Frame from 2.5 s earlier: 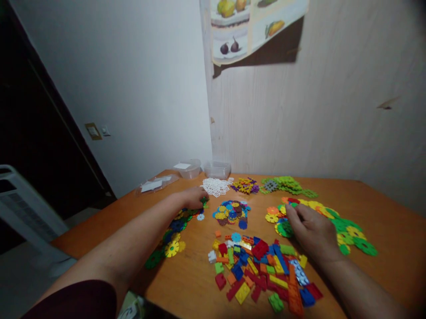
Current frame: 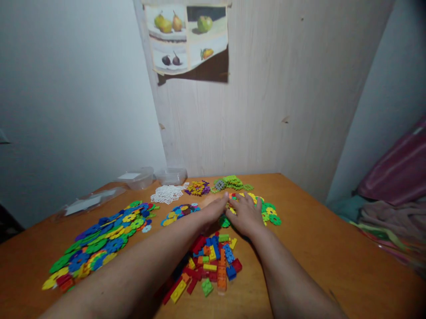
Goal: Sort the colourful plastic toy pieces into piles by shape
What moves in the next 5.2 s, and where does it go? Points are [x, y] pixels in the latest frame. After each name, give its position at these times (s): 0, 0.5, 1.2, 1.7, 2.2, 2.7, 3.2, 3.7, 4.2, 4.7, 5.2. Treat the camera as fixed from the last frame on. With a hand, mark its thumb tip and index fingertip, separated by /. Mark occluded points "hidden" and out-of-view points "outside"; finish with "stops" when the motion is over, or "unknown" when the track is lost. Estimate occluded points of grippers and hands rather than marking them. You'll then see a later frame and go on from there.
small blue brick: hidden hidden hidden hidden hidden hidden [159, 237] [158, 256] stops
right hand: [226, 208]/[227, 202] [231, 209]/[233, 199] [230, 207]/[233, 203] [233, 203]/[235, 200] [234, 202]/[235, 205] stops

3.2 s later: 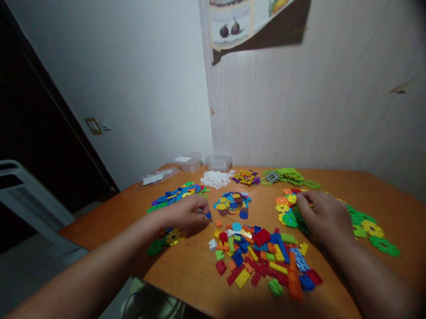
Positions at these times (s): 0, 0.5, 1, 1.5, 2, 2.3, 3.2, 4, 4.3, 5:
small blue brick: [208, 215] [208, 232] [208, 232] [208, 232] [208, 232] [208, 232] [208, 232] [213, 232] stops
small yellow brick: hidden hidden hidden hidden hidden hidden [203, 210] [206, 232] stops
left hand: [204, 220]/[204, 219] [196, 202]/[197, 202] [194, 193]/[193, 192] [193, 188]/[190, 191] [188, 193]/[190, 194] [190, 193]/[194, 193] [201, 215]/[200, 213] [205, 240]/[212, 234] [193, 201]/[196, 199] [196, 193]/[198, 191]
right hand: [300, 197]/[299, 200] [300, 197]/[300, 200] [301, 197]/[301, 201] [301, 197]/[301, 201] [301, 196]/[301, 200] [301, 196]/[301, 201] [302, 196]/[302, 201] [301, 196]/[301, 201] [301, 196]/[301, 200] [317, 192]/[315, 196]

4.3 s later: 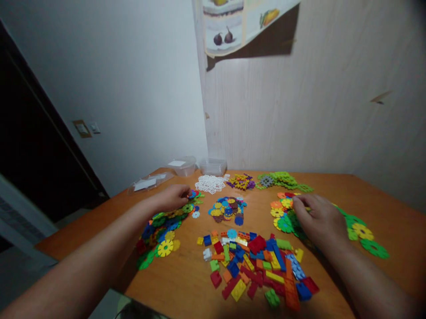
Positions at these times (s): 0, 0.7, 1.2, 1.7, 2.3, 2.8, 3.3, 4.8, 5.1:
blue flower disc: hidden [192, 192] [205, 181] [291, 201] [297, 207] [297, 207] [297, 207] hidden hidden
red flower disc: hidden hidden hidden [195, 191] [195, 191] [195, 191] [197, 191] [304, 209] [304, 209]
left hand: [187, 206]/[190, 205] [191, 198]/[192, 196] [204, 182]/[205, 184] [284, 201]/[285, 200] [224, 189]/[226, 190] unknown
right hand: [295, 200]/[295, 204] [310, 196]/[308, 199] [327, 193]/[323, 195] [330, 192]/[324, 195] [322, 194]/[316, 198] [318, 195]/[315, 200] [320, 195]/[316, 199] [325, 195]/[319, 198] [325, 196]/[319, 199]

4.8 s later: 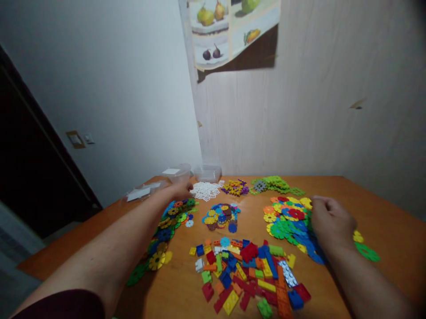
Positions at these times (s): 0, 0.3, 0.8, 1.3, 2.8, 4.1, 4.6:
green flower disc: hidden [194, 202] [194, 201] [209, 190] [293, 214] stops
left hand: [190, 197]/[192, 196] [192, 208]/[192, 203] [191, 207]/[192, 203] [209, 195]/[208, 192] [198, 201]/[195, 200] [191, 211]/[191, 207] [201, 187]/[200, 186]

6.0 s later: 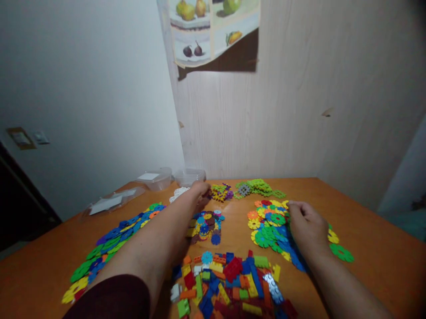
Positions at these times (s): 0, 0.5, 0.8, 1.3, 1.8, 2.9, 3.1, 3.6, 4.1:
flat lime green brick: hidden [173, 214] [173, 214] [175, 213] [196, 246] [197, 264] stops
left hand: [212, 188]/[210, 189] [189, 191]/[186, 193] [170, 205]/[167, 208] [174, 216]/[175, 215] [190, 252]/[187, 257] [189, 213]/[192, 216] [189, 215]/[192, 219] stops
right hand: [290, 202]/[286, 209] [291, 205]/[288, 208] [290, 205]/[288, 210] [290, 204]/[287, 209] [290, 204]/[288, 208] [252, 189]/[251, 181] [243, 188]/[244, 183] [240, 191]/[241, 187] [244, 191]/[245, 187]

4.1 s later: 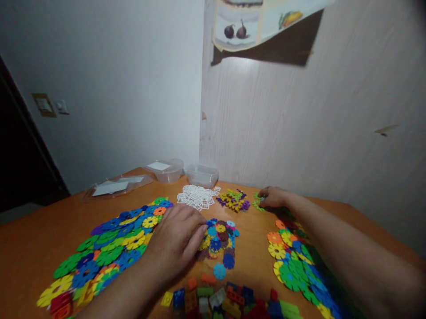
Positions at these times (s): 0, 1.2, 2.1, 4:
lime green spiky piece: hidden hidden [172, 212] [261, 303]
left hand: [203, 227]/[206, 231] [201, 221]/[202, 225] [170, 214]/[169, 215] outside/[282, 306]
right hand: [260, 202]/[261, 198] [304, 209]/[308, 207] [325, 247]/[342, 275] [273, 304]/[262, 305]

